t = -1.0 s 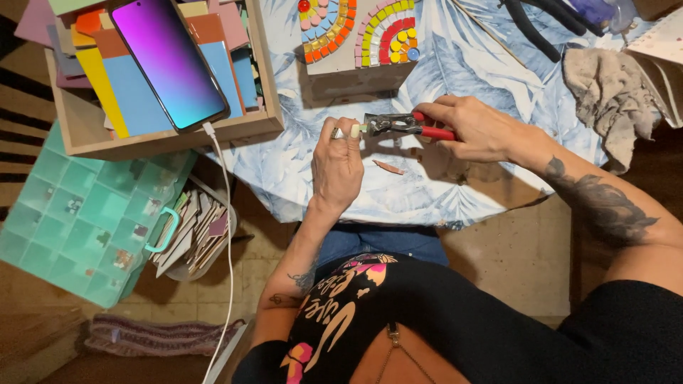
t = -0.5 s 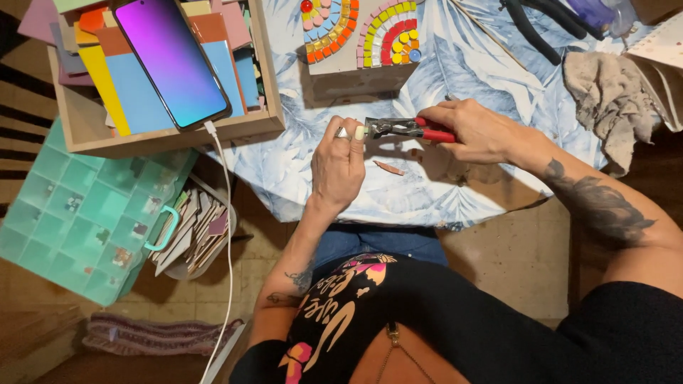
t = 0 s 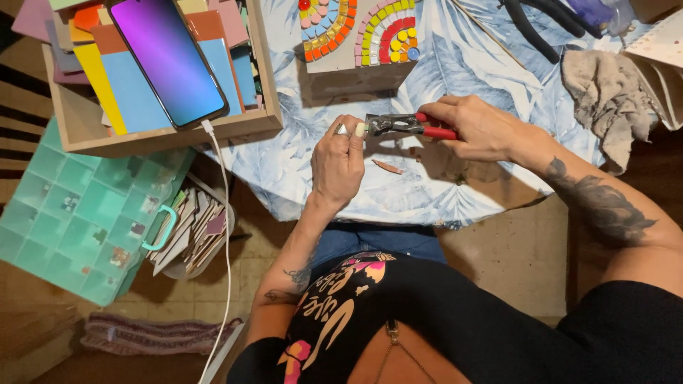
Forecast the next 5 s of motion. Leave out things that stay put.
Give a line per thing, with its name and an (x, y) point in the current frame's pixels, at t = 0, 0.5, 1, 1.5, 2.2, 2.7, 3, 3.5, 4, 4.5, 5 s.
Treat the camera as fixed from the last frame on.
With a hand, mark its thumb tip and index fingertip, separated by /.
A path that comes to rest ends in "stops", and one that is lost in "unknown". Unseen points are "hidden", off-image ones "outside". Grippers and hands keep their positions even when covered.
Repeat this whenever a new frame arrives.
red-handled tile nippers: (407, 126) (406, 127) (405, 127) (404, 121) (503, 118) (516, 116) (524, 115) stops
small pale green tile piece: (366, 128) (367, 129) (365, 128) hidden hidden hidden hidden hidden hidden hidden (297, 56)
left hand: (358, 128)/(365, 142) (359, 130)/(365, 140) (357, 130)/(363, 141) (353, 127)/(360, 139) (461, 96)/(470, 90) (495, 41)/(530, 24) (425, 135)/(433, 110) (406, 134)/(409, 119) (384, 129)/(384, 124) (313, 128)/(285, 90) (312, 124)/(286, 65)
right hand: (439, 142)/(421, 116) (439, 144)/(420, 116) (437, 144)/(422, 125) (434, 137)/(425, 113) (496, 141)/(539, 118) (514, 131)/(552, 117) (468, 150)/(481, 133) (443, 140)/(443, 138) (419, 105)/(423, 97) (302, 61)/(313, 59) (306, 64)/(315, 58)

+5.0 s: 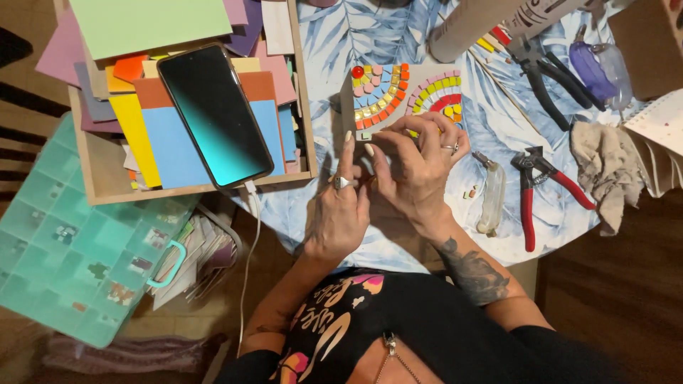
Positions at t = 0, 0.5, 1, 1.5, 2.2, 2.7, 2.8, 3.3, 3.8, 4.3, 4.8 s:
small pale green tile piece: hidden hidden hidden hidden hidden (375, 204) (376, 209) (389, 207) (386, 187) (373, 134) (374, 134)
left hand: (361, 190)/(346, 136) (363, 185)/(351, 135) (362, 187)/(353, 136) (361, 191)/(352, 137) (360, 190)/(351, 136) (376, 206)/(365, 185) (375, 211)/(362, 196) (382, 208)/(363, 199) (381, 197)/(359, 181) (374, 179)/(363, 169) (374, 174)/(346, 137)
right hand: (370, 142)/(380, 137) (371, 139)/(375, 137) (370, 138)/(373, 135) (369, 138)/(373, 137) (370, 138)/(373, 136) (380, 204)/(377, 202) (385, 210)/(380, 210) (396, 204)/(396, 206) (398, 184)/(395, 183) (383, 131)/(384, 134) (384, 133)/(387, 132)

